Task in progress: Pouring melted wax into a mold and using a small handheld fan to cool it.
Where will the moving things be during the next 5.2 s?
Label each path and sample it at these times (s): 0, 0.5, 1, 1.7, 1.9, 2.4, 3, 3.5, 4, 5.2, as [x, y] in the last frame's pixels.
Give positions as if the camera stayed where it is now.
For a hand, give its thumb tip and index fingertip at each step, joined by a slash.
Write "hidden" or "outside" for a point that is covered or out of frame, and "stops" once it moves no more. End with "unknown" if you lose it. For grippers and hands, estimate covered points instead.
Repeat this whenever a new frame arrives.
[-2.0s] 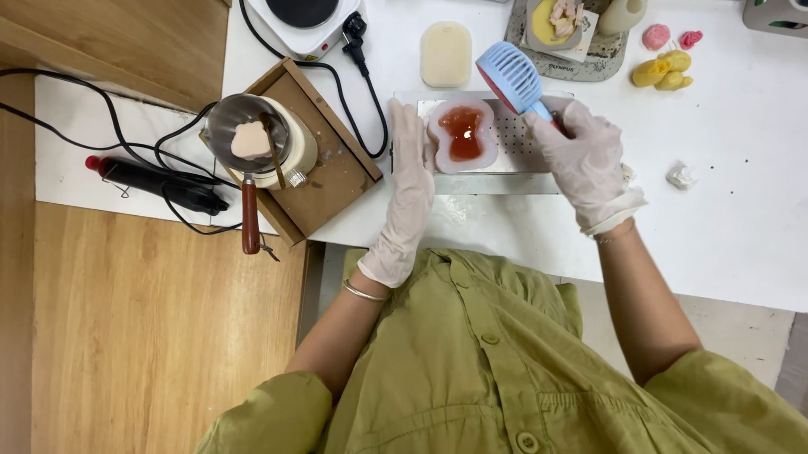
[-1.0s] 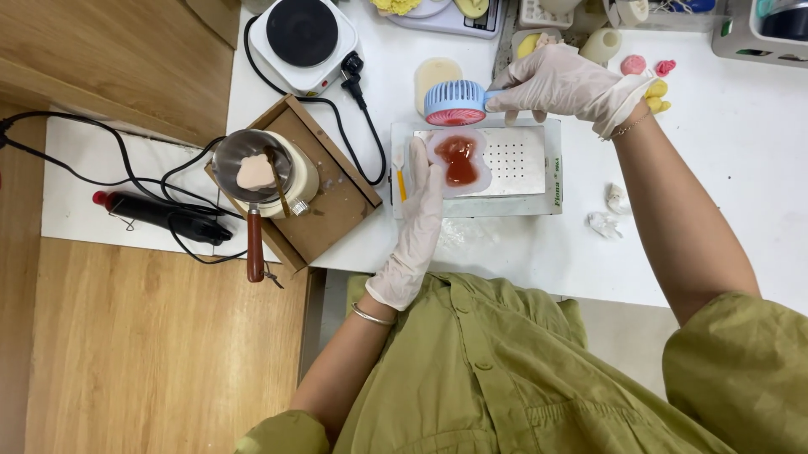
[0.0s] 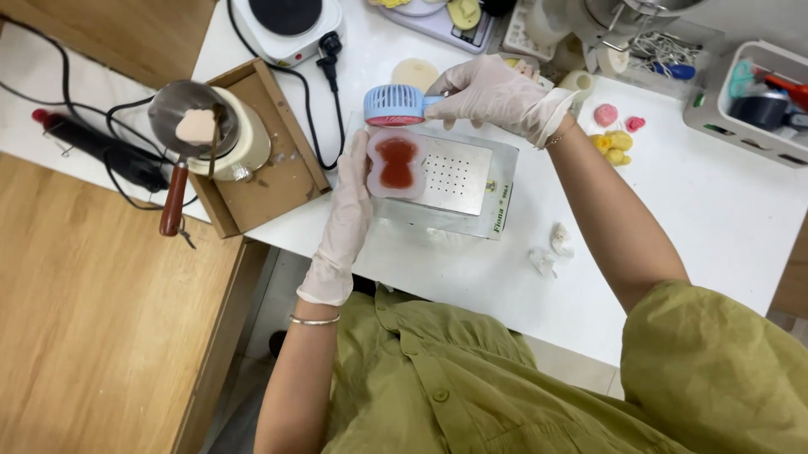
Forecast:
small blue handheld fan: [400, 105] [382, 106] [418, 51] [399, 188] [396, 186] [407, 197] [400, 207] [458, 163] [427, 134] [432, 130]
left hand: [343, 156]/[363, 130] [337, 163]/[361, 135] [355, 158]/[366, 126] [351, 128]/[364, 107] [354, 127]/[366, 105] [362, 141]/[368, 107] [358, 135]/[375, 110] stops
right hand: [424, 115]/[430, 105] [412, 110]/[411, 96] [438, 89]/[454, 55] [386, 213]/[416, 212] [386, 211]/[416, 204] [401, 222]/[427, 215] [395, 234]/[419, 223] [439, 197]/[471, 188] [414, 171]/[448, 153] [417, 170]/[451, 152]

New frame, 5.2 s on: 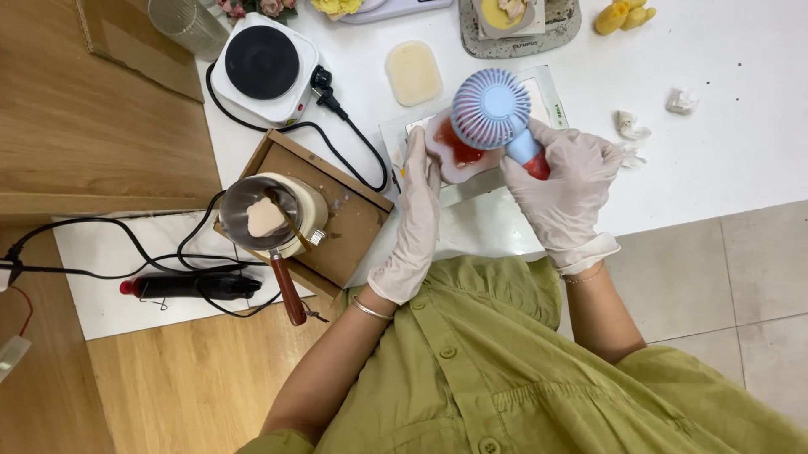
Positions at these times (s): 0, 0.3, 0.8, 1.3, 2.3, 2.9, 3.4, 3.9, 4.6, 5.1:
small blue handheld fan: [496, 116] [460, 154] [485, 159] [491, 166] [488, 171] [493, 122] [494, 109] [486, 106] [478, 125] [484, 132]
left hand: [417, 158]/[417, 130] [426, 163]/[414, 128] [420, 157]/[416, 125] [432, 157]/[423, 122] [429, 157]/[421, 122] [439, 165]/[422, 126] stops
right hand: [502, 160]/[527, 125] [477, 189]/[490, 151] [496, 197]/[519, 162] [499, 207]/[524, 170] [496, 209]/[521, 173] [498, 167]/[527, 136] [499, 148]/[527, 122] [494, 142]/[517, 114] [487, 162]/[510, 129] [489, 173]/[514, 136]

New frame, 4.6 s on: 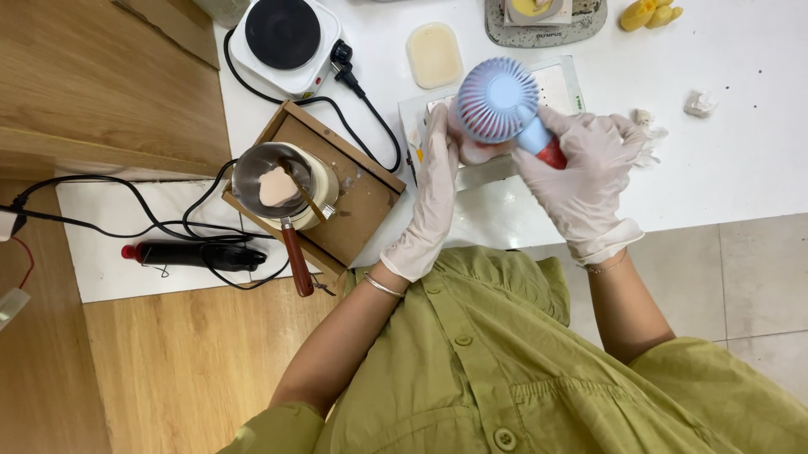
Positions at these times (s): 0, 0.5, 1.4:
small blue handheld fan: [505, 108] [510, 117] [530, 134]
right hand: [511, 148]/[538, 116] [512, 160]/[542, 122] [537, 179]/[565, 145]

